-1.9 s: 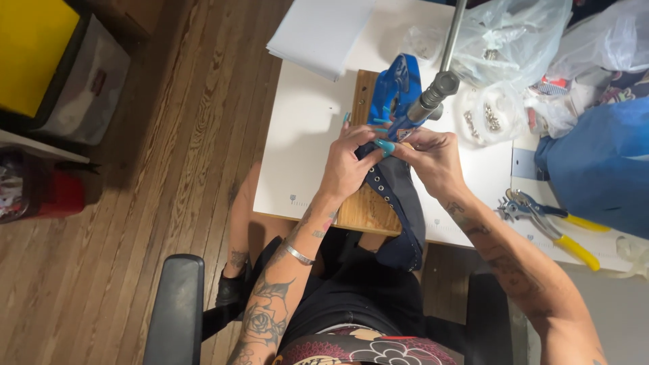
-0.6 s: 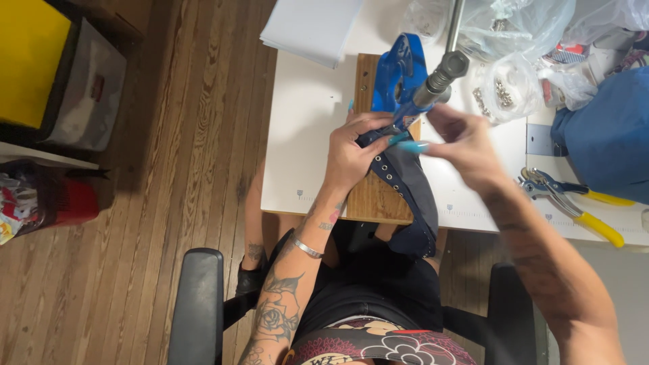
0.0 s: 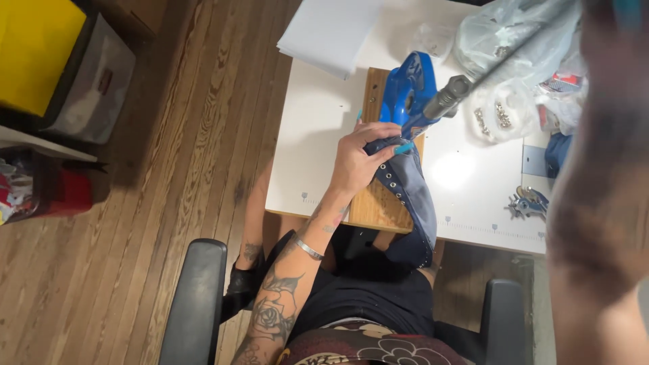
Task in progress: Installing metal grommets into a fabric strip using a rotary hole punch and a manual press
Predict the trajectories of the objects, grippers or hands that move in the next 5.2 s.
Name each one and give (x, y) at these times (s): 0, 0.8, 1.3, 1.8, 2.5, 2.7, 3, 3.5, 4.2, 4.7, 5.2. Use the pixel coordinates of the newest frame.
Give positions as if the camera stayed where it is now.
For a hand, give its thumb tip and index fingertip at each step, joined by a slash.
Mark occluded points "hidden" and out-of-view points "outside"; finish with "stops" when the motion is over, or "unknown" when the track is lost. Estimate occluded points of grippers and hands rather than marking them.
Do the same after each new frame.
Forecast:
dark blue fabric strip with grommets: (412, 193) (414, 197) (420, 200) (437, 199) (415, 236) (416, 241) (455, 210) (455, 208) (448, 202) (449, 216) (475, 201)
metal lever of the blue hand press: (519, 47) (487, 45) (467, 41) stops
small metal grommet: hidden hidden hidden hidden hidden hidden hidden hidden (419, 139) (404, 146) (405, 147)
left hand: (397, 147)/(398, 135) (401, 146)/(400, 133) (381, 134)/(378, 110) (390, 137)/(373, 156) (406, 208)/(399, 197) (379, 205)/(371, 214) (373, 182)/(364, 191) (377, 181)/(366, 191) (374, 181)/(365, 188) (378, 187)/(370, 190) (381, 172)/(378, 179)
right hand: (536, 166)/(520, 180) (539, 96)/(553, 104) (425, 155)/(419, 162) (422, 135)/(419, 146) (419, 196)/(416, 208) (438, 221)/(439, 217) (514, 185)/(527, 194) (493, 113)/(504, 116) (433, 151)/(442, 143) (401, 151)/(413, 145) (409, 178)/(412, 174)

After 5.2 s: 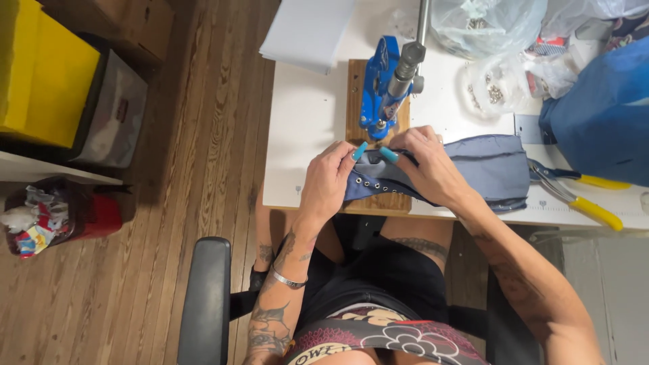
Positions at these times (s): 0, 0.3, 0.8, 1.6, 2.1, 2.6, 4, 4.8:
dark blue fabric strip with grommets: (453, 168) (430, 178) (428, 180) (460, 172) (454, 167) (454, 167) (451, 153) (442, 156)
left hand: (357, 151)/(358, 159) (362, 146)/(362, 156) (378, 172)/(372, 164) (368, 122)/(367, 136) (365, 118)/(364, 130) (369, 119)/(365, 116) (389, 124)/(385, 113) (385, 125)/(380, 112)
right hand: (390, 155)/(393, 151) (400, 150)/(399, 157) (406, 142)/(405, 154) (395, 120)/(399, 140) (393, 120)/(399, 141) (393, 125)/(397, 141) (418, 66)/(425, 74) (421, 96)/(423, 98)

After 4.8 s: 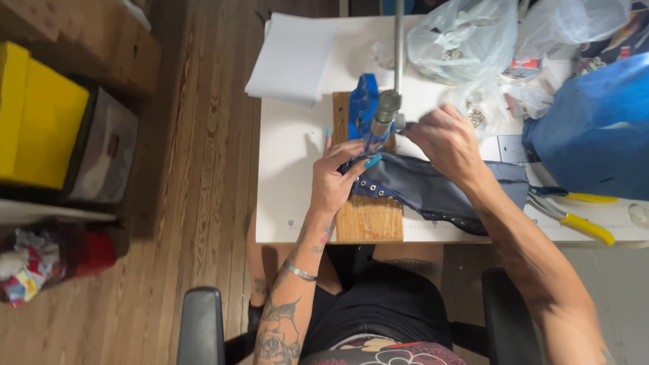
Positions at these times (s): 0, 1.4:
right hand: (406, 131)/(408, 132) (370, 157)/(374, 158)

